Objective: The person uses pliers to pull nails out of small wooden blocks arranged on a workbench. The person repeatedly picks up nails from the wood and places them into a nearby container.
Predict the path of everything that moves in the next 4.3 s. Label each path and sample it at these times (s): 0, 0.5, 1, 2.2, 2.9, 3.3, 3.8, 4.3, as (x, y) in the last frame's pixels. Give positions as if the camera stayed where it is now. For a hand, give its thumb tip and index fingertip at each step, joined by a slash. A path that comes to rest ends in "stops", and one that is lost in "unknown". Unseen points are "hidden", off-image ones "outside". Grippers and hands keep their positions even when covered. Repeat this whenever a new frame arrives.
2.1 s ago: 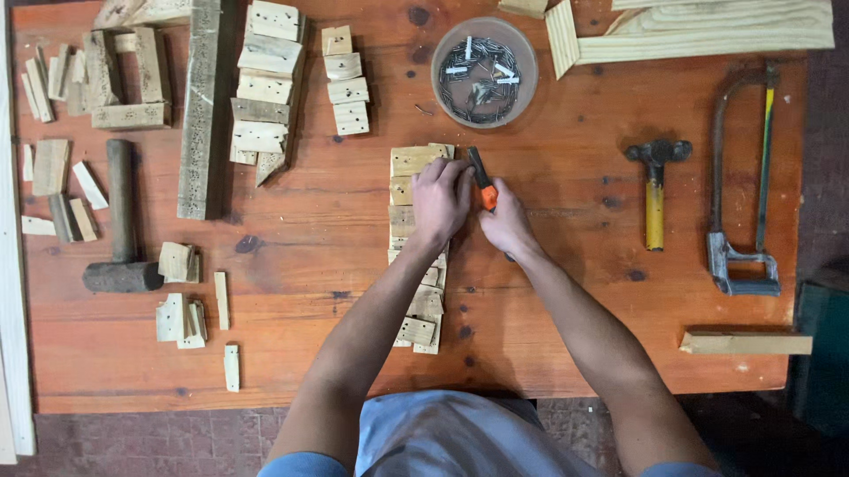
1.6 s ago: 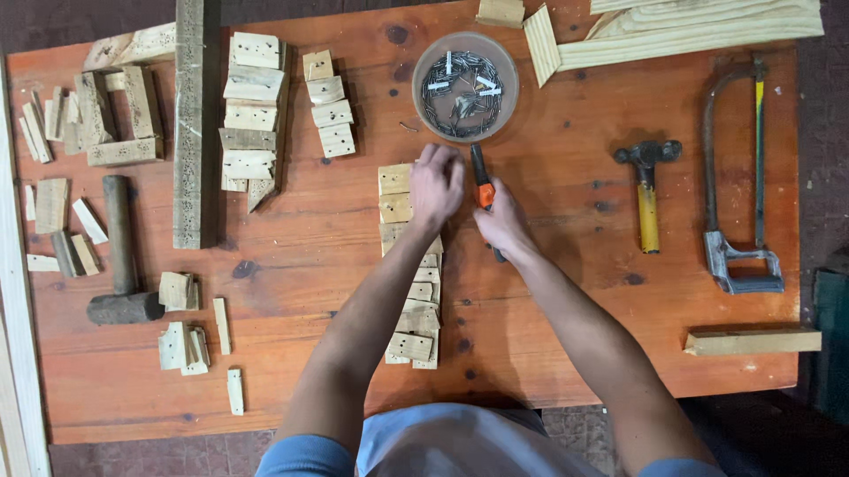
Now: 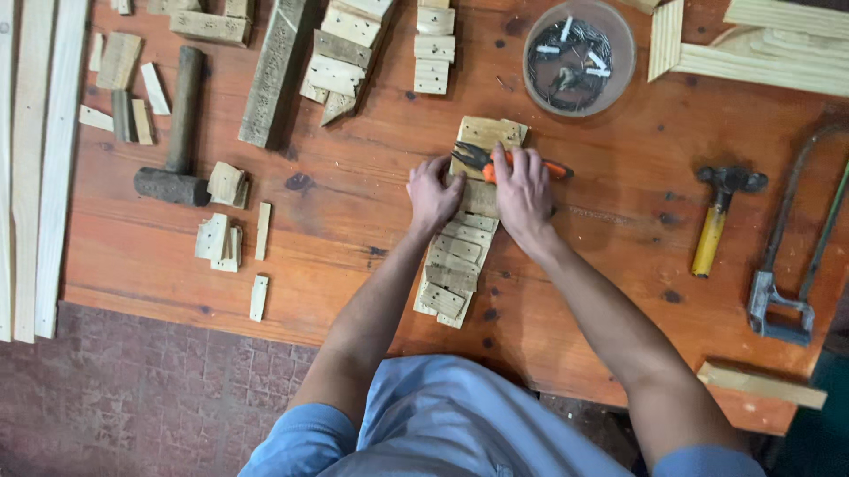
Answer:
orange-handled pliers: (501, 166) (495, 166) (490, 168) (496, 167) (504, 169) (526, 164) (579, 175) (573, 193)
left hand: (463, 175)/(452, 161) (463, 176)/(450, 165) (460, 175)/(448, 173) (462, 179)/(450, 168) (463, 171)/(441, 148) (512, 130)/(512, 130) (529, 89)/(531, 93) (535, 86)/(531, 85)
right hand: (507, 176)/(497, 146) (493, 174)/(484, 149) (491, 172)/(482, 149) (492, 174)/(484, 154) (501, 188)/(498, 163) (524, 184)/(524, 163) (566, 192)/(564, 174) (563, 204)/(568, 183)

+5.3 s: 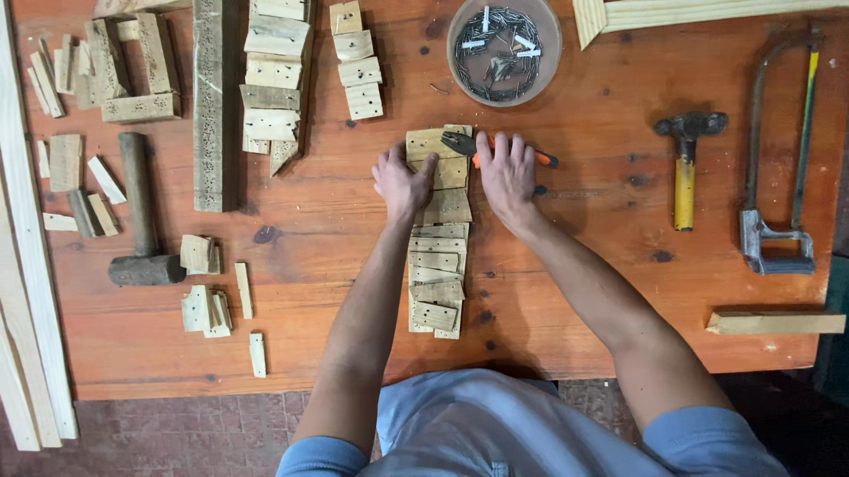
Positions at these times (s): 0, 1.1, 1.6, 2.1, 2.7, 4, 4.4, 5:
orange-handled pliers: (494, 150) (482, 151) (490, 166) (513, 154) (523, 176) (460, 140) (458, 148) (464, 164)
left hand: (435, 158)/(409, 147) (433, 163)/(407, 152) (445, 161)/(428, 142) (492, 128)/(492, 128) (455, 108)/(452, 102) (417, 160)/(408, 151) (417, 160)/(407, 147) (419, 133)/(420, 140)
right hand: (492, 153)/(481, 134) (493, 167)/(478, 145) (493, 182)/(483, 159) (513, 174)/(506, 148) (515, 188)/(512, 176) (451, 153)/(439, 129) (459, 151)/(449, 132) (476, 184)/(465, 147)

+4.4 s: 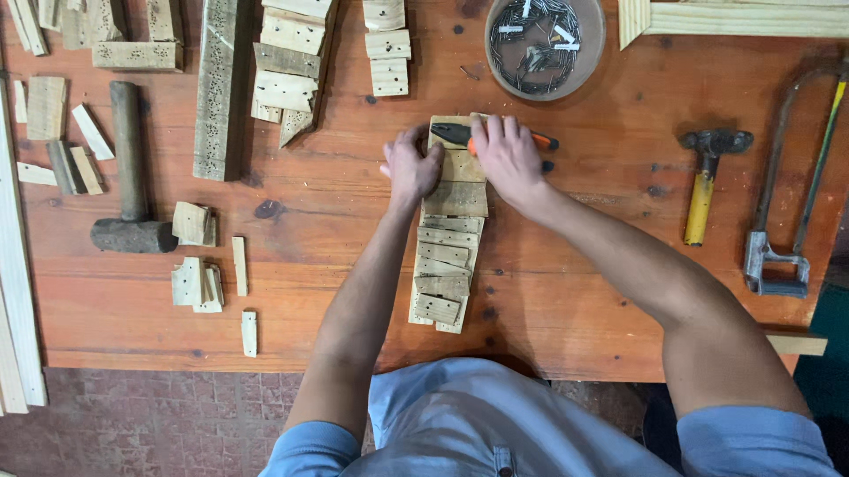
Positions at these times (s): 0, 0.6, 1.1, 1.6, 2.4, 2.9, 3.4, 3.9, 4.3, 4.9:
orange-handled pliers: (486, 139) (490, 156) (495, 147) (490, 148) (490, 148) (494, 151) (492, 154) (498, 158) (495, 156) (476, 154)
pale wooden block with nail holes: (455, 130) (464, 133) (459, 133) (455, 130) (443, 130) stops
left hand: (441, 146)/(431, 132) (444, 117)/(445, 125) (448, 122)/(447, 124) (443, 119)/(438, 127) (417, 128)/(409, 121) (430, 144)/(421, 116) (428, 137)/(419, 110) (428, 123)/(431, 121) (419, 127)/(416, 139) (419, 127)/(415, 137)
right hand: (486, 142)/(478, 120) (500, 178)/(494, 138) (503, 156)/(498, 125) (501, 163)/(493, 129) (502, 166)/(496, 128) (504, 170)/(499, 133) (505, 173)/(499, 134) (507, 180)/(503, 136) (504, 180)/(500, 136) (488, 177)/(480, 135)

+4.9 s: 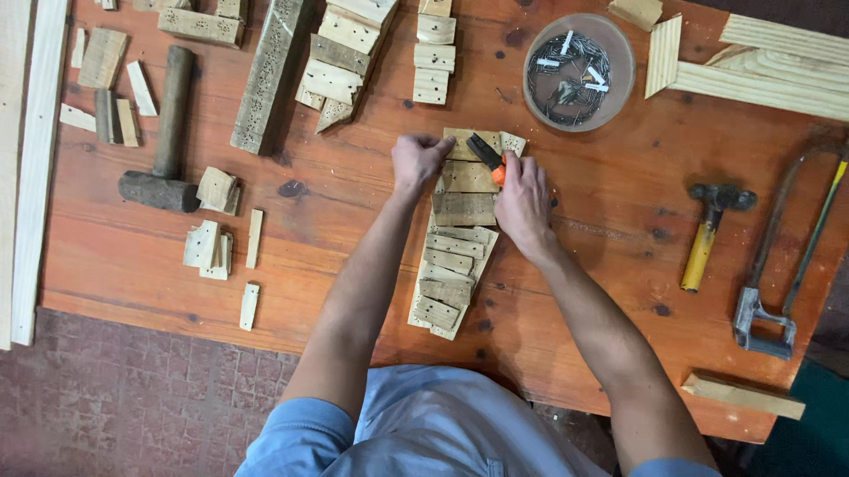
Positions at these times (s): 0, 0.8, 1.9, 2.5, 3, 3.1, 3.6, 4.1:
orange-handled pliers: (501, 172) (491, 148) (520, 137) (568, 159) (585, 188) (588, 186) (586, 216) (605, 239)
left hand: (451, 139)/(446, 148) (449, 156)/(446, 150) (463, 144)/(451, 128) (550, 118)/(546, 119) (561, 111)/(558, 109) (544, 114)/(542, 108) (425, 174)/(425, 177) (548, 261)/(547, 251)
right hand: (508, 196)/(508, 155) (487, 157)/(482, 131) (524, 157)/(520, 143) (563, 178)/(564, 159) (578, 203)/(578, 181) (581, 200)/(583, 179) (583, 214)/(578, 212) (590, 244)/(624, 228)

